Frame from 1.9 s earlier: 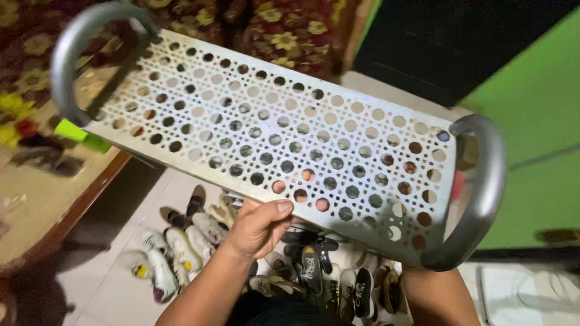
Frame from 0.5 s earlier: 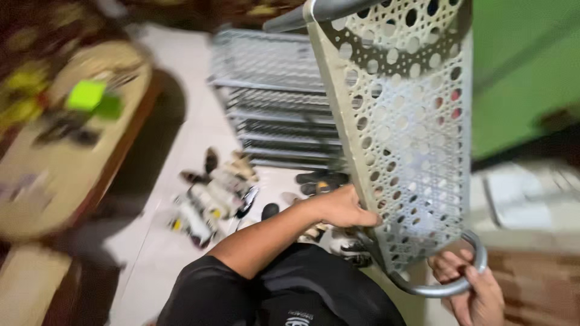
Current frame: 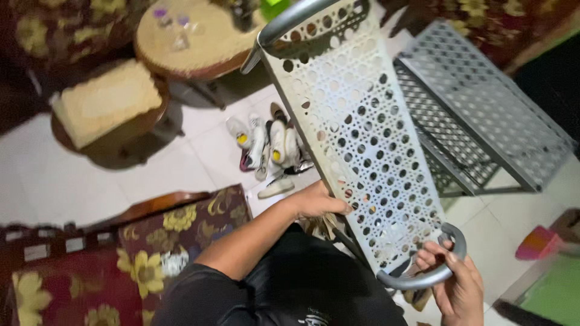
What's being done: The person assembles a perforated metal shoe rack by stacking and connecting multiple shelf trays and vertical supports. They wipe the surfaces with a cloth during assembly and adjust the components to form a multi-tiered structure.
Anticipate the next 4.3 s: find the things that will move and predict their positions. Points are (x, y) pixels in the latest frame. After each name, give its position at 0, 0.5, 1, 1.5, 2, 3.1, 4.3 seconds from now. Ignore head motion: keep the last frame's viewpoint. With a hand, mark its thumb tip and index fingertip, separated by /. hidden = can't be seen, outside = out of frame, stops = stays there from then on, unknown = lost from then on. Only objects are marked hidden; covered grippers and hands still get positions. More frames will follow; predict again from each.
perforated shelf tray with curved handles: (361, 149) (296, 150) (276, 138) (279, 106) (253, 110) (275, 115) (275, 115)
gray perforated shelf tray with four legs: (485, 104) (485, 104) (485, 104) (485, 104) (485, 104) (485, 104) (444, 54)
gray multi-tier shoe rack: (449, 149) (449, 149) (449, 149) (449, 149) (449, 149) (449, 149) (456, 58)
left hand: (348, 210)/(356, 200) (288, 177)/(290, 169) (272, 139)/(273, 140) (278, 121)/(276, 118) (259, 122)/(258, 120) (377, 86)/(379, 86) (413, 81)/(437, 57)
right hand: (452, 258)/(445, 246) (364, 186)/(354, 187) (324, 198)/(321, 204) (323, 236)/(325, 236) (320, 236)/(322, 239) (396, 251)/(397, 260) (486, 147)/(492, 148)

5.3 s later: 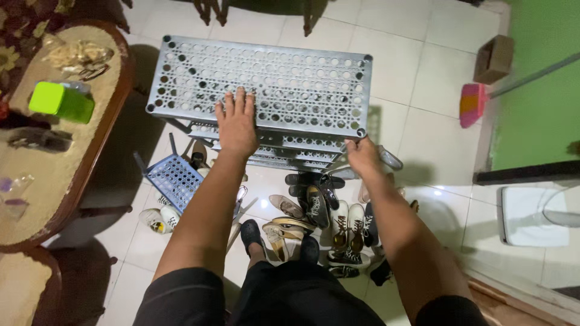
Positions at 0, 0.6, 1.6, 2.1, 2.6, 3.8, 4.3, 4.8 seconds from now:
gray perforated shelf tray with four legs: (261, 86) (267, 80) (265, 74) (262, 75) (260, 72) (258, 88) (259, 91) (260, 74)
gray multi-tier shoe rack: (276, 145) (278, 142) (272, 120) (272, 117) (270, 116) (274, 125) (262, 125) (263, 115)
left hand: (248, 129)/(249, 93) (259, 126)/(253, 93) (321, 161)/(322, 135) (320, 166)/(317, 149) (317, 165)/(320, 133) (326, 159)/(327, 138) (324, 153)/(325, 137) (319, 140)/(321, 128)
right hand: (348, 140)/(351, 137) (349, 135)/(351, 132) (353, 132)/(355, 126) (358, 131)/(364, 123) (355, 144)/(356, 140) (365, 94)/(361, 94) (370, 95)/(367, 97) (402, 107)/(399, 110)

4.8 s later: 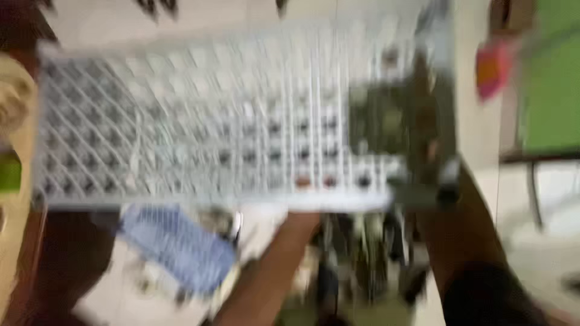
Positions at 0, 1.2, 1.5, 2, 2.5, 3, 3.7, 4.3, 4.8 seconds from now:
gray perforated shelf tray with four legs: (249, 122) (256, 137) (253, 141) (258, 139) (249, 133) (253, 131) (260, 116) (282, 124) (285, 138)
gray multi-tier shoe rack: (258, 158) (240, 196) (234, 199) (231, 189) (231, 193) (234, 191) (247, 194) (251, 185) (242, 169)
left hand: (330, 193)/(330, 176) (145, 194)/(125, 183) (155, 184)/(155, 177) (148, 179)/(145, 177) (142, 182)/(143, 178) (142, 178)/(142, 182) (142, 175)/(147, 171) (139, 120)/(132, 105) (174, 112)/(173, 101)
right hand: (427, 140)/(423, 142) (226, 230)/(223, 216) (191, 215)/(199, 183) (210, 211)/(214, 176) (207, 215)/(211, 177) (211, 212)/(209, 177) (205, 215)/(197, 178) (202, 216)/(205, 186) (202, 211)/(199, 182)

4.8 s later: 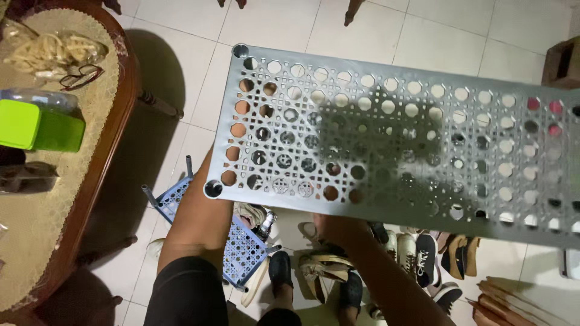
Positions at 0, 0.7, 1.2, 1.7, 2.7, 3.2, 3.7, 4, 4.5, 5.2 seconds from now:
gray perforated shelf tray with four legs: (408, 145) (408, 157) (402, 114) (383, 131) (409, 113) (458, 140) (490, 197) (527, 229) (554, 234) (524, 207)
gray multi-tier shoe rack: (353, 172) (358, 175) (367, 181) (345, 182) (352, 223) (386, 237) (370, 221) (373, 221) (352, 250) (344, 259)
left hand: (279, 111)/(278, 100) (283, 117)/(283, 110) (280, 120)/(281, 116) (266, 128)/(267, 127) (319, 205)/(320, 201) (360, 239)/(359, 226) (358, 271)/(358, 251) (365, 304)/(359, 259) (392, 322)/(397, 296) (396, 317)/(386, 287)
right hand: (314, 211)/(313, 182) (324, 210)/(321, 188) (327, 207)/(324, 192) (334, 204)/(328, 192) (398, 240)/(400, 226) (400, 268)/(400, 260) (374, 294)/(375, 285) (367, 279)/(369, 273) (418, 296)/(414, 292) (424, 287)/(414, 312)

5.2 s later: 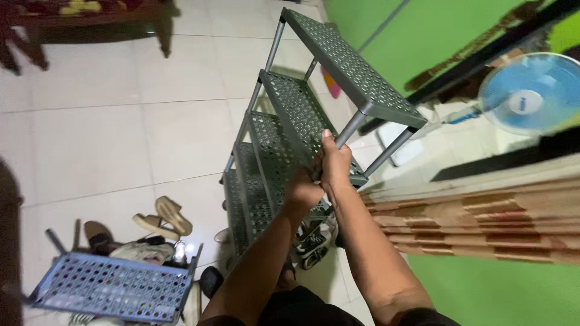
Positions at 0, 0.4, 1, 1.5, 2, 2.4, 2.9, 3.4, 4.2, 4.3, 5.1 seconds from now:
gray perforated shelf tray with four legs: (349, 68) (296, 61) (219, 61) (182, 74) (181, 75) (178, 77) (195, 52) outside (345, 35) (322, 18) (95, 186)
gray multi-tier shoe rack: (281, 154) (294, 164) (271, 166) (261, 168) (256, 169) (253, 167) (246, 165) (253, 143) (253, 142) (256, 147) (249, 200)
left hand: (326, 182)/(315, 172) (294, 179)/(284, 175) (281, 176)/(271, 178) (283, 181)/(271, 185) (283, 180)/(271, 184) (279, 182)/(265, 181) (288, 190)/(272, 189) (295, 194)/(282, 190) (303, 199)/(281, 195) (307, 202)/(281, 197) (305, 236)/(291, 222)
right hand: (326, 130)/(327, 148) (272, 143)/(276, 152) (236, 155)/(248, 163) (237, 173)/(250, 174) (237, 174)/(253, 177) (230, 177)/(245, 182) (238, 133)/(253, 138) (296, 49)/(306, 57) (361, 77)/(366, 77) (357, 70)/(364, 70) (180, 223)/(192, 219)

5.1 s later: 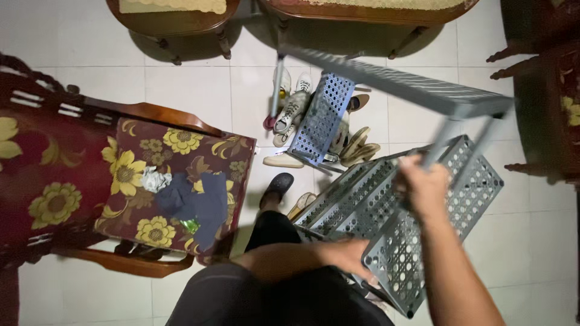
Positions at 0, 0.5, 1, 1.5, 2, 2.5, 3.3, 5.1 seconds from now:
gray perforated shelf tray with four legs: (403, 86) (327, 67) (337, 120) stops
gray multi-tier shoe rack: (399, 217) (430, 214) (430, 204) (453, 190) (481, 214) (489, 226) (437, 191) (389, 174)
left hand: (373, 283)/(379, 264) (374, 296)/(375, 280) (388, 274)/(386, 257) (414, 250)/(407, 235) (436, 259)/(426, 237) (458, 251)/(450, 227) (376, 218)/(360, 208) (286, 204)/(280, 214)
right hand: (405, 162)/(408, 171) (343, 126)/(351, 128) (387, 147)/(389, 148) (509, 270)/(499, 267) (466, 292)/(449, 286) (450, 279)/(442, 281) (374, 261)/(375, 250) (430, 227)/(428, 228)

